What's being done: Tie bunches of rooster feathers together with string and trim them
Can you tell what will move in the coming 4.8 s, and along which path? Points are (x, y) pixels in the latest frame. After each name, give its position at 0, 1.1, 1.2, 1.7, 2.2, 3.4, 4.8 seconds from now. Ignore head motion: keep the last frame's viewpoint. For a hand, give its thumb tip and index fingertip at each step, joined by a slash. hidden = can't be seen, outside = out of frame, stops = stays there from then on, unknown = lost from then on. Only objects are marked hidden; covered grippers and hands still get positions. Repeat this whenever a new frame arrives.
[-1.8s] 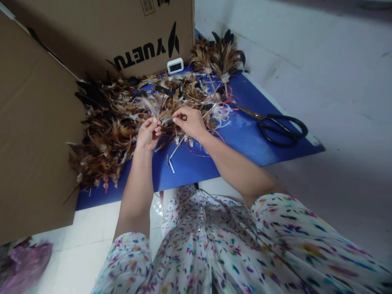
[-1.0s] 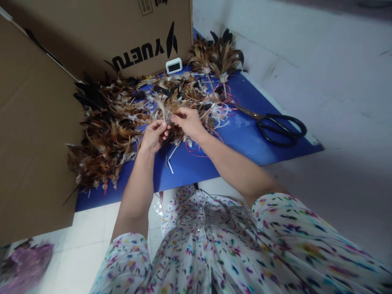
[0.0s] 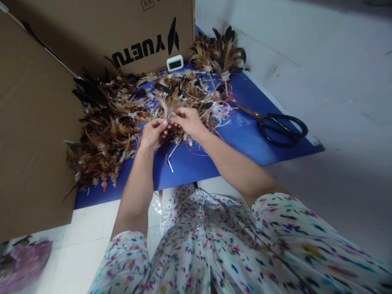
small bunch of brown and white rooster feathers: (166, 109) (154, 106) (154, 107) (155, 106) (161, 106) (167, 109) (172, 114)
left hand: (172, 121)/(167, 126) (161, 116)/(157, 121) (161, 116)/(157, 121) (161, 116)/(158, 120) (163, 118)/(161, 120) (161, 121)/(163, 121) (164, 122)/(168, 124)
right hand: (165, 116)/(173, 120) (173, 132)/(171, 136) (172, 131)/(172, 136) (170, 124)/(171, 125) (175, 124)/(175, 124) (175, 123)/(176, 124) (174, 122)/(178, 122)

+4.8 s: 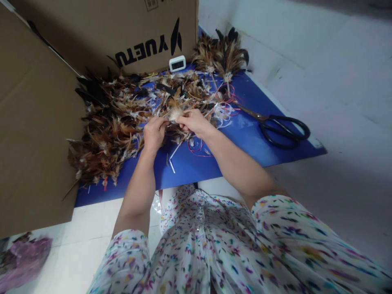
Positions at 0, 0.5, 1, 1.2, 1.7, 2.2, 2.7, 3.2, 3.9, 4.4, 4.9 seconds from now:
small bunch of brown and white rooster feathers: (174, 114) (176, 115) (176, 114) (175, 114) (176, 115) (177, 116) (177, 117) (177, 118) (176, 117) (152, 106) (125, 104)
left hand: (166, 122)/(169, 124) (167, 124)/(171, 125) (167, 123)/(170, 125) (167, 122)/(170, 125) (168, 123)/(171, 125) (169, 124)/(172, 125) (171, 126)/(173, 127) (172, 127)/(173, 129) (172, 126)/(173, 128) (163, 115)/(160, 121) (140, 107)/(141, 116)
right hand: (176, 122)/(179, 122) (176, 121)/(181, 121) (175, 118)/(177, 119) (173, 118)/(177, 118) (175, 120)/(178, 119) (174, 117)/(179, 115) (172, 117)/(179, 115) (173, 118)/(178, 115) (168, 114)/(178, 115) (179, 94)/(179, 107) (168, 138)/(165, 138)

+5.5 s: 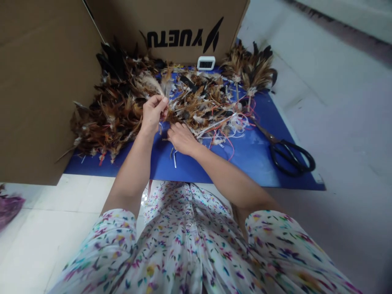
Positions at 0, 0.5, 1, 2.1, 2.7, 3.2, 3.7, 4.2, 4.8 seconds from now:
small bunch of brown and white rooster feathers: (157, 87) (166, 91) (175, 97) (182, 100) (183, 100) (183, 95) (192, 100) (197, 97) (197, 100)
left hand: (169, 96)/(165, 104) (174, 102)/(168, 108) (181, 111)/(173, 113) (187, 116)/(181, 119) (189, 116)/(183, 119) (188, 110)/(183, 115) (185, 112)/(185, 115) (192, 110)/(188, 117) (194, 112)/(187, 117)
right hand: (169, 135)/(169, 136) (180, 123)/(178, 119) (184, 111)/(186, 110) (187, 109)/(190, 113) (187, 110)/(190, 113) (185, 110)/(186, 113) (186, 105)/(192, 121) (188, 102)/(196, 120) (185, 104)/(187, 114)

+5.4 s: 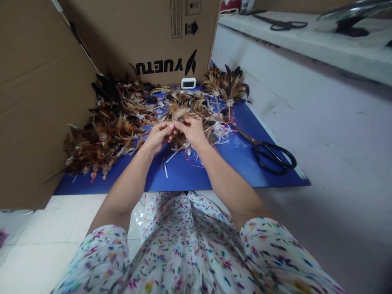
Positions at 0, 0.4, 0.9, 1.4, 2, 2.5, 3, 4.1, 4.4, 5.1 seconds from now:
small bunch of brown and white rooster feathers: (180, 114) (179, 116) (160, 102) (148, 97) (148, 97) (163, 107) (177, 123) (174, 128) (173, 127) (170, 121)
left hand: (178, 124)/(173, 130) (177, 126)/(173, 130) (162, 113)/(158, 120) (150, 108)/(150, 114) (150, 109)/(150, 115) (167, 119)/(161, 125) (175, 127)/(171, 131) (171, 131)/(167, 136) (170, 131)/(166, 135) (168, 127)/(164, 132)
right hand: (171, 119)/(178, 129) (170, 120)/(180, 131) (170, 130)/(170, 130) (164, 161)/(162, 160) (163, 150)/(163, 152) (171, 122)/(176, 121) (175, 118)/(178, 121) (167, 127)/(173, 128) (166, 126)/(172, 129) (166, 126)/(169, 128)

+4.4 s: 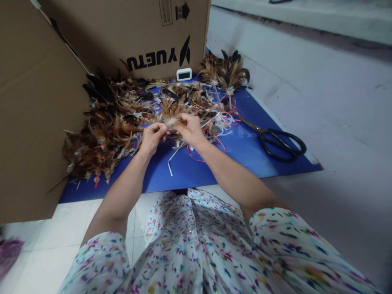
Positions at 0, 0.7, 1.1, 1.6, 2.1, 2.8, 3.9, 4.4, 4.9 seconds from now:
small bunch of brown and white rooster feathers: (172, 123) (169, 117) (118, 93) (120, 94) (127, 96) (161, 110) (188, 132) stops
left hand: (170, 127)/(166, 132) (167, 123)/(164, 129) (126, 105)/(130, 111) (125, 106)/(130, 113) (134, 106)/(134, 115) (162, 124)/(160, 129) (186, 142)/(182, 145) (185, 140)/(183, 144) (186, 136)/(183, 142)
right hand: (166, 123)/(172, 125) (165, 122)/(168, 124) (160, 141)/(158, 142) (154, 143)/(155, 141) (156, 141)/(157, 142) (178, 133)/(182, 128) (184, 136)/(187, 136) (183, 138)/(185, 137) (182, 140)/(185, 139)

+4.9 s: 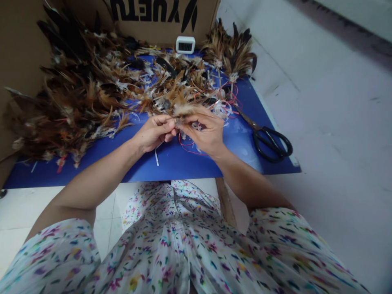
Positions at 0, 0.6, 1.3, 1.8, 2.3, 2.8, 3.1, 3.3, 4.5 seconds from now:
small bunch of brown and white rooster feathers: (183, 113) (169, 91) (167, 93) (173, 116) (182, 115) (179, 115) stops
left hand: (181, 122)/(175, 129) (168, 103)/(158, 115) (168, 108)/(157, 116) (167, 118)/(161, 123) (171, 114)/(166, 120) stops
right hand: (174, 125)/(178, 125) (177, 131)/(174, 133) (170, 129)/(169, 130) (183, 116)/(179, 112) (205, 85)/(201, 87) (182, 112)/(182, 113) (180, 113)/(181, 115) (180, 112)/(181, 114) (177, 112)/(181, 110)

